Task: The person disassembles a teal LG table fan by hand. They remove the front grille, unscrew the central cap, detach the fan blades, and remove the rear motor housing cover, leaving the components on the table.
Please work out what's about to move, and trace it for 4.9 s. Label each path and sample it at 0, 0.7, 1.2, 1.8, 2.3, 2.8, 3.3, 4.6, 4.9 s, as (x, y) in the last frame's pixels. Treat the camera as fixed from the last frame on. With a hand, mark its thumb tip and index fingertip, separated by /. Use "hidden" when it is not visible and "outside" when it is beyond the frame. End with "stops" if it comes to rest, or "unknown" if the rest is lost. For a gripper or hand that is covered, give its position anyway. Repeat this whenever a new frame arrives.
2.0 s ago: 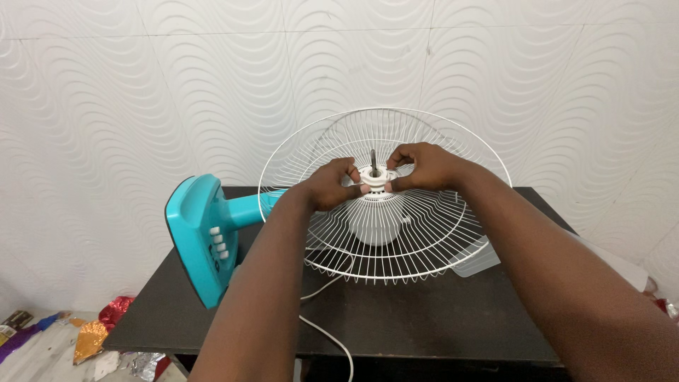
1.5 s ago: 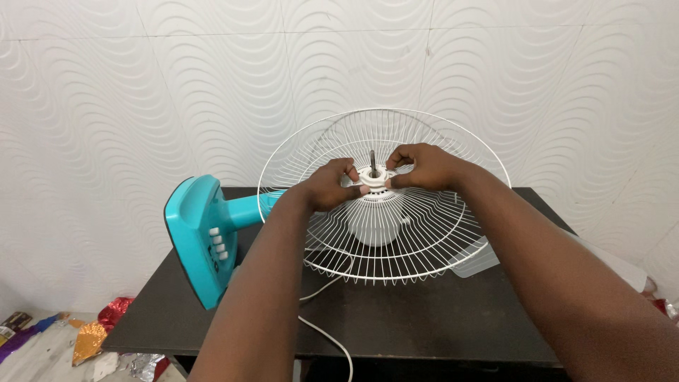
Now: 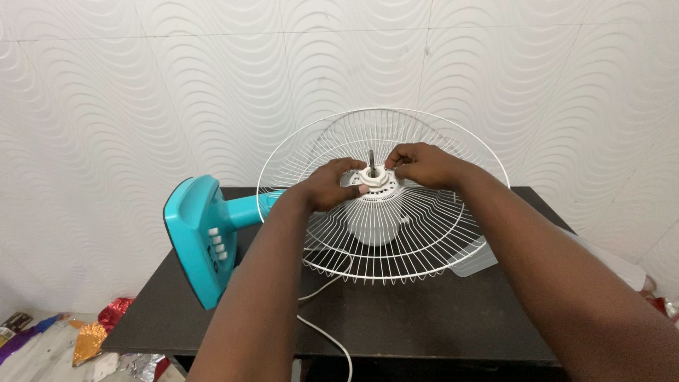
white plastic ring nut: (373, 175) (373, 175) (374, 175) (375, 175) (373, 174) (372, 176) (370, 170) (370, 158) (368, 155)
left hand: (370, 194)/(364, 168) (369, 193)/(358, 176) (370, 193)/(358, 176) (370, 192)/(356, 180) (371, 193)/(360, 164) (370, 194)/(359, 169) (370, 193)/(358, 170) (371, 172)/(359, 163) (370, 171)/(360, 164)
right hand: (395, 176)/(388, 169) (390, 192)/(389, 171) (387, 189)/(388, 170) (396, 180)/(387, 165) (397, 178)/(384, 166) (389, 189)/(387, 169) (389, 185)/(385, 169) (381, 161)/(381, 167) (382, 156)/(381, 168)

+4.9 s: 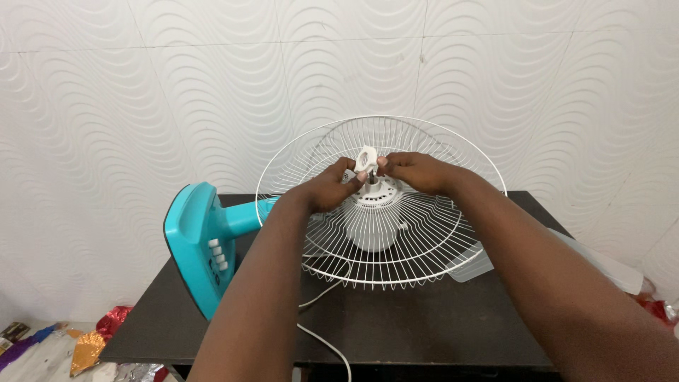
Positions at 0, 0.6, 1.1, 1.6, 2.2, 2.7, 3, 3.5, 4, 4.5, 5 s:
white plastic ring nut: (366, 159) (369, 171) (370, 170) (376, 160) (372, 158) (376, 157) (383, 155) (405, 148) (424, 165) (436, 158) (483, 148)
left hand: (368, 175)/(358, 168) (364, 172)/(357, 170) (356, 160)/(352, 168) (364, 146)/(363, 164) (354, 145)/(366, 174) (390, 194)/(362, 170) (391, 193)/(363, 167) (390, 194)/(362, 169) (387, 195)/(359, 174) (380, 144)/(362, 139) (475, 144)/(465, 142)
right hand: (380, 160)/(379, 172) (377, 171)/(383, 181) (373, 191)/(383, 185) (370, 170)/(379, 185) (382, 151)/(383, 161) (387, 154)/(384, 177) (393, 149)/(392, 174) (411, 151)/(410, 160) (427, 167)/(430, 175) (443, 157)/(442, 159) (500, 142)/(488, 146)

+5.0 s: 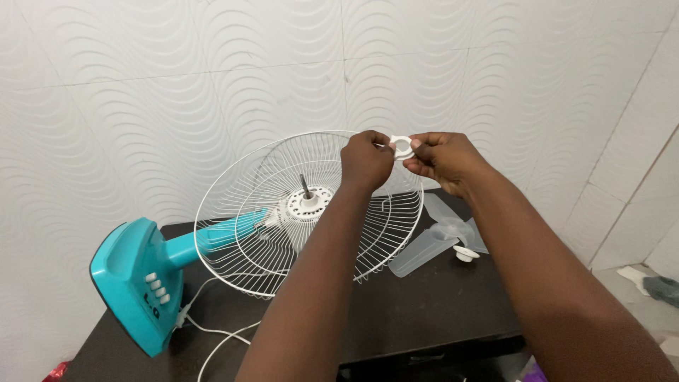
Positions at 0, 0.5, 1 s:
white plastic ring nut: (401, 147) (437, 153) (466, 173)
left hand: (393, 145)/(386, 143) (432, 158)/(422, 150) (462, 179)/(452, 166)
right hand: (413, 140)/(405, 145) (451, 150)/(447, 152) (482, 173)/(476, 175)

